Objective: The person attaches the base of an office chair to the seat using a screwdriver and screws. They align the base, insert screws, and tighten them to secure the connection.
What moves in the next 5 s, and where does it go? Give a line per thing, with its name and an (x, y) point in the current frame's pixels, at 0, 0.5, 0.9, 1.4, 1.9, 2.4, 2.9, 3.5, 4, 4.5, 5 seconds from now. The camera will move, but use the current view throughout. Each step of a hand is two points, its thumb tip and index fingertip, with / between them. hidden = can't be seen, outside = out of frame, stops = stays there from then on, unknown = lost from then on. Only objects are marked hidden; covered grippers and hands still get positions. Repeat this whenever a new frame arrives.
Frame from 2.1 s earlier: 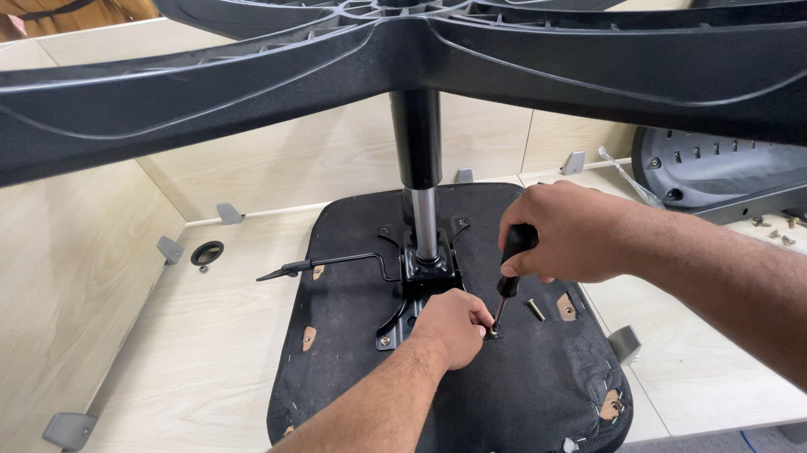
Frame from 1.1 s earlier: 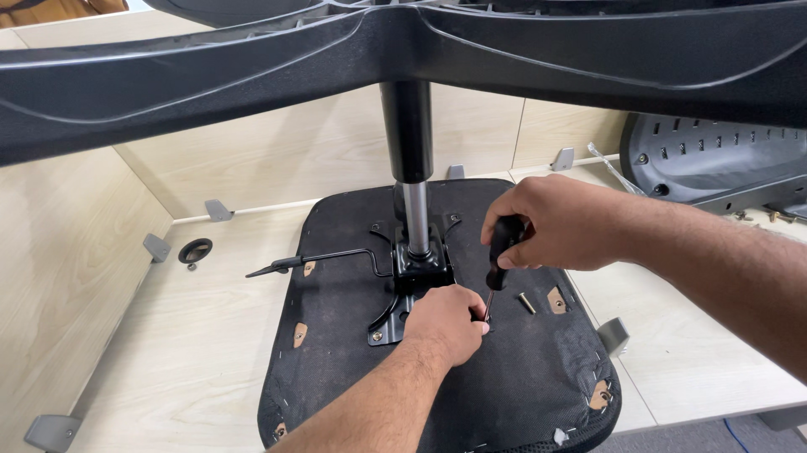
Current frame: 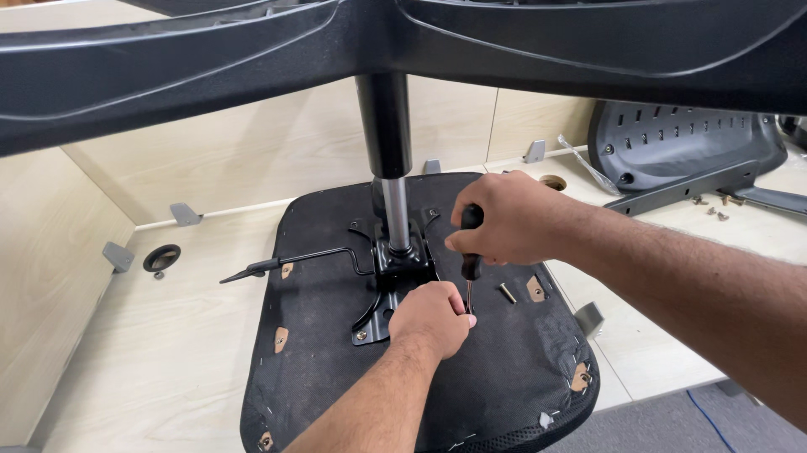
black-handled screwdriver: (472, 259) (466, 260) (461, 258) (460, 262) (463, 266) (478, 262) (484, 260) (490, 269) (480, 266) stops
left hand: (472, 322)/(460, 321) (426, 312)/(398, 319) (430, 312)/(415, 306) (474, 352)/(442, 297) (463, 349)/(433, 298) (477, 308)/(471, 312) (486, 303)/(475, 309) (503, 279)/(495, 248) (501, 276)/(482, 257) (494, 275)/(472, 265) (475, 321)/(474, 308)
right hand: (447, 245)/(467, 236) (437, 239)/(464, 246) (432, 239)/(462, 248) (423, 246)/(452, 249) (428, 247)/(462, 257) (450, 237)/(480, 235) (487, 238)/(483, 223) (482, 246)/(520, 239) (460, 246)/(459, 220) (460, 252)/(455, 229) (459, 239)/(463, 221)

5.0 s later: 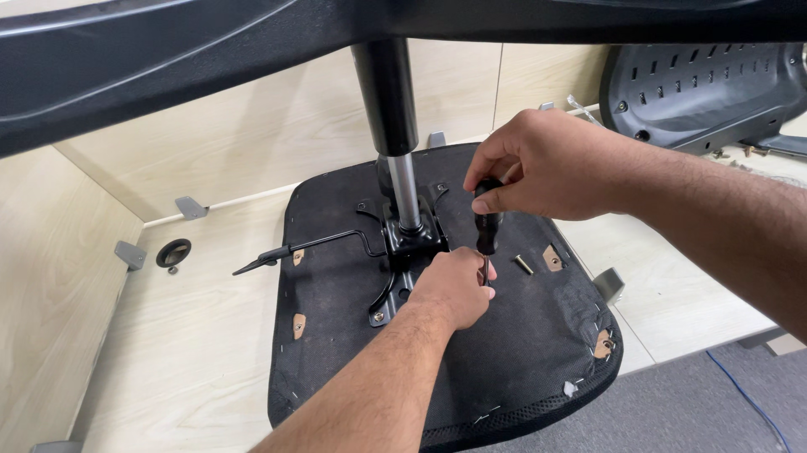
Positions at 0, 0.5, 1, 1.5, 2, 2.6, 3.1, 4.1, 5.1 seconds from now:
right hand: (470, 210)/(474, 191) (476, 211)/(475, 192) (472, 210)/(473, 191) (467, 212)/(478, 193) (476, 199)/(519, 196) (474, 206)/(491, 189) (460, 216)/(448, 194) (481, 205)/(474, 191) (500, 209)/(487, 194)

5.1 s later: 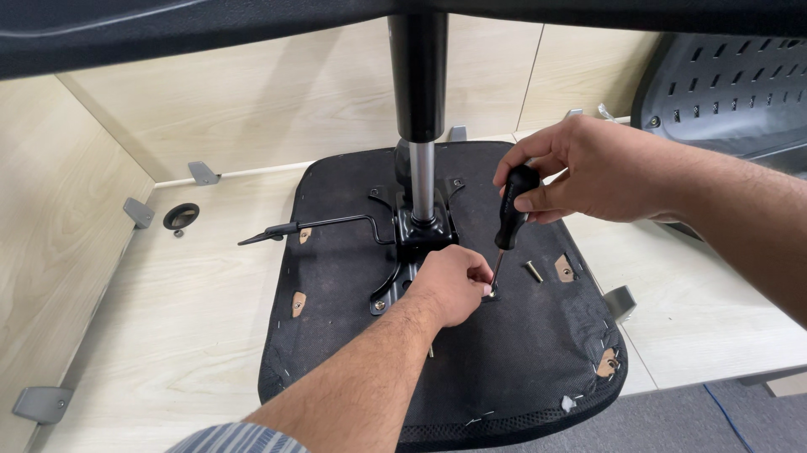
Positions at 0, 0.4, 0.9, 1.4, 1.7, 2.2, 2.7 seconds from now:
black-handled screwdriver: (507, 232) (510, 230) (512, 236) (475, 242) (503, 242) (516, 237) (517, 229)
right hand: (519, 209)/(507, 193) (520, 209)/(513, 192) (494, 210)/(540, 208) (510, 216)/(472, 157) (502, 231)/(489, 206) (532, 221)/(523, 206) (510, 192)/(528, 191)

